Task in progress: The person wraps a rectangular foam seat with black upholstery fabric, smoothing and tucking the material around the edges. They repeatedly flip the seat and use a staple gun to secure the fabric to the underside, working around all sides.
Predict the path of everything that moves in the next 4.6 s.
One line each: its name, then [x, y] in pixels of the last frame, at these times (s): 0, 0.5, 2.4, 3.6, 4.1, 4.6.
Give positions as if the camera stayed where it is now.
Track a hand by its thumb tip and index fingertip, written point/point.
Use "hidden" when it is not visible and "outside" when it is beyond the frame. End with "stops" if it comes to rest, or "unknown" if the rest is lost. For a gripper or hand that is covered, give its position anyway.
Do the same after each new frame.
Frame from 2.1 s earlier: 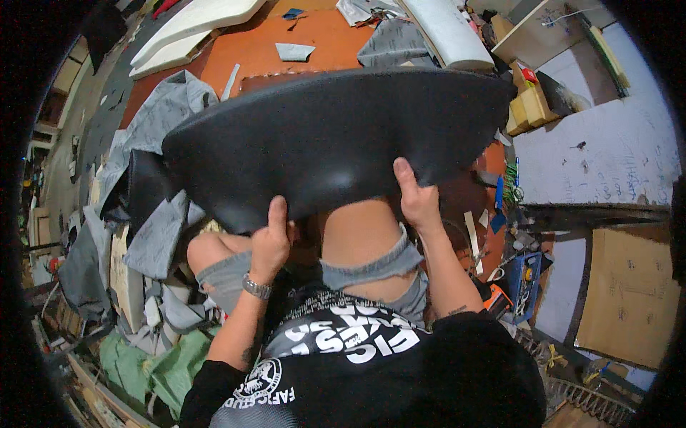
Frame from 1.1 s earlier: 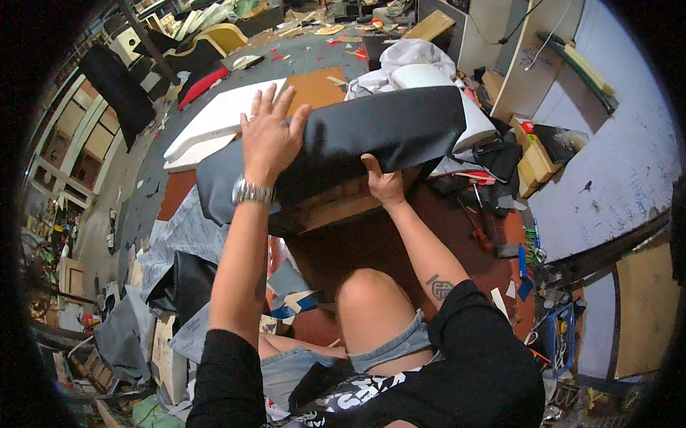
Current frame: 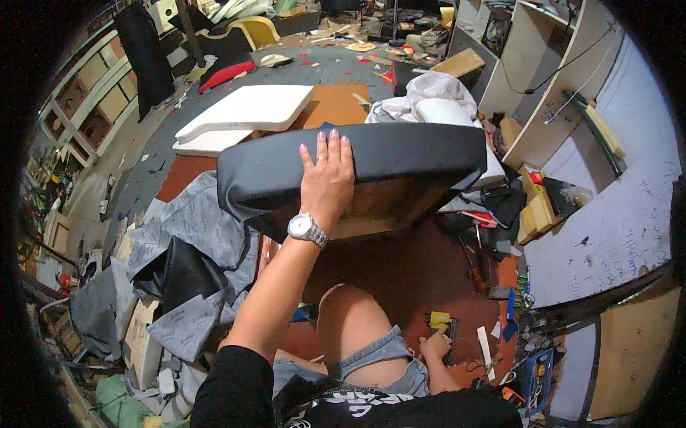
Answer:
black upholstered foam seat: [354, 171] [358, 185] [365, 218] [370, 233] [364, 222] [332, 194]
yellow pneumatic staple gun: [441, 324] [421, 260] hidden [448, 349] [450, 336] [451, 330]
left hand: [342, 164]/[341, 139] [342, 177]/[340, 151] [316, 295]/[298, 229] [366, 261]/[335, 198] [355, 258]/[329, 214] [294, 187]/[288, 162]
right hand: [424, 340]/[450, 328] [429, 243]/[413, 258] [348, 245]/[340, 257] [362, 281]/[377, 311] [360, 285]/[354, 278] [436, 346]/[447, 343]

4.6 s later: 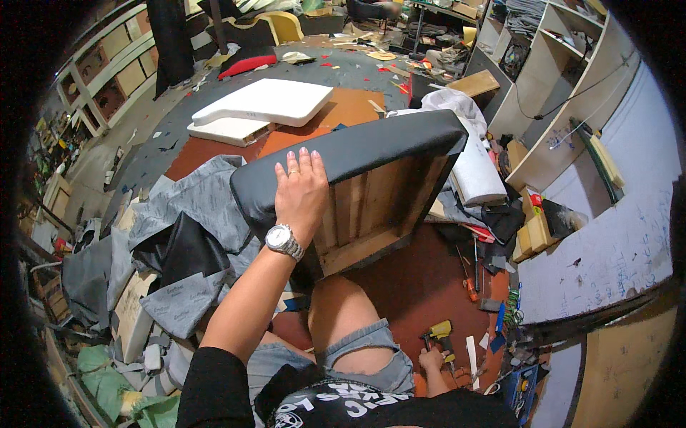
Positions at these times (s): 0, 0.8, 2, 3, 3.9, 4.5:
black upholstered foam seat: [348, 187] [355, 191] [360, 192] [358, 203] [330, 160] [340, 180]
yellow pneumatic staple gun: [439, 338] [419, 283] [367, 249] [423, 308] stops
left hand: [313, 176]/[310, 153] [324, 187]/[320, 164] [311, 215]/[305, 173] [280, 237]/[303, 208] [248, 193]/[256, 164] [280, 211]/[257, 183]
right hand: [424, 351]/[435, 350] [426, 277]/[416, 287] [374, 238]/[360, 249] [307, 223]/[306, 249] [255, 192]/[257, 214] [294, 228]/[293, 241]

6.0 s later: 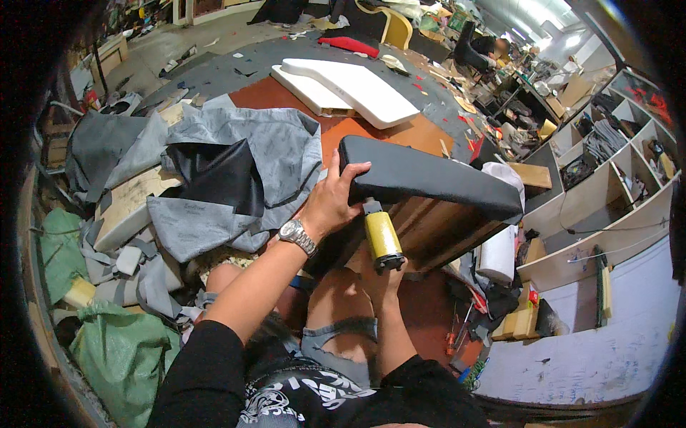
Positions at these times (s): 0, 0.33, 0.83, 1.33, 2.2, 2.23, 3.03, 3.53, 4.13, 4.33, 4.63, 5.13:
black upholstered foam seat: [429, 198] [429, 206] [433, 214] [431, 206] [431, 214] [432, 213] [435, 216] [438, 215] [445, 249] [445, 262] [435, 253] [426, 216]
yellow pneumatic staple gun: [382, 238] [393, 245] hidden hidden [388, 347] [388, 347] [415, 281] [420, 268] [417, 365] hidden hidden hidden
left hand: [363, 203]/[363, 165] [361, 209]/[360, 168] [397, 188]/[393, 162] [379, 208]/[390, 162] [383, 213]/[395, 173] [383, 213]/[396, 173] [383, 222]/[397, 182] [385, 224]/[396, 184] [372, 292]/[391, 247] [360, 281]/[329, 222] [396, 265]/[373, 200] [309, 129]/[313, 121]
right hand: [362, 245]/[372, 239] [373, 259]/[383, 248] [387, 285]/[390, 279] [379, 216]/[375, 208] [367, 357]/[383, 357] [369, 355]/[384, 354] [399, 269]/[380, 280] [404, 253]/[388, 260] [426, 358]/[430, 362] [513, 303]/[513, 304] [527, 255]/[522, 258] [523, 276]/[516, 286]

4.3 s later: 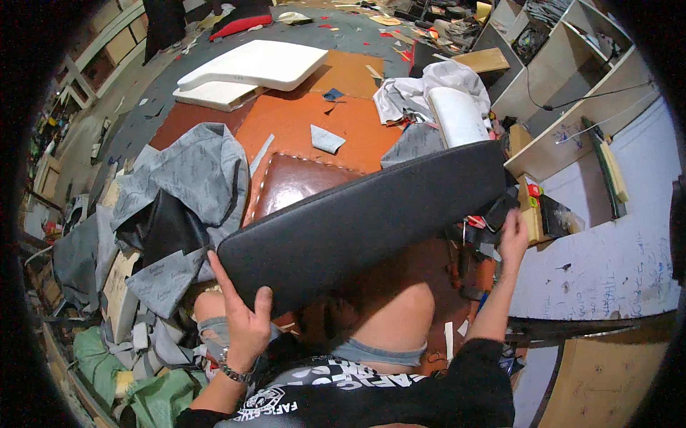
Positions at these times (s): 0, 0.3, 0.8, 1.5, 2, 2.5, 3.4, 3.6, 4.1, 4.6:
black upholstered foam seat: [364, 223] [368, 205] [327, 177] [359, 241] [359, 247] [355, 248] [368, 244] [366, 240] [399, 267] [390, 271]
left hand: [270, 288]/[215, 250] [294, 259]/[234, 210] [190, 155]/[194, 141] [383, 285]/[424, 244] [370, 259]/[421, 239] [377, 270]/[422, 244] [446, 251]/[439, 221] [483, 243]/[453, 229] [470, 306]/[498, 294] [469, 309]/[496, 295]
right hand: [504, 215]/[506, 214] [500, 155]/[498, 159] [486, 196]/[486, 206] [432, 306]/[423, 309] [428, 285]/[414, 281] [428, 278]/[413, 287] [406, 300]/[389, 315] [402, 308]/[387, 319] [402, 322]/[397, 315] [420, 323]/[409, 328]

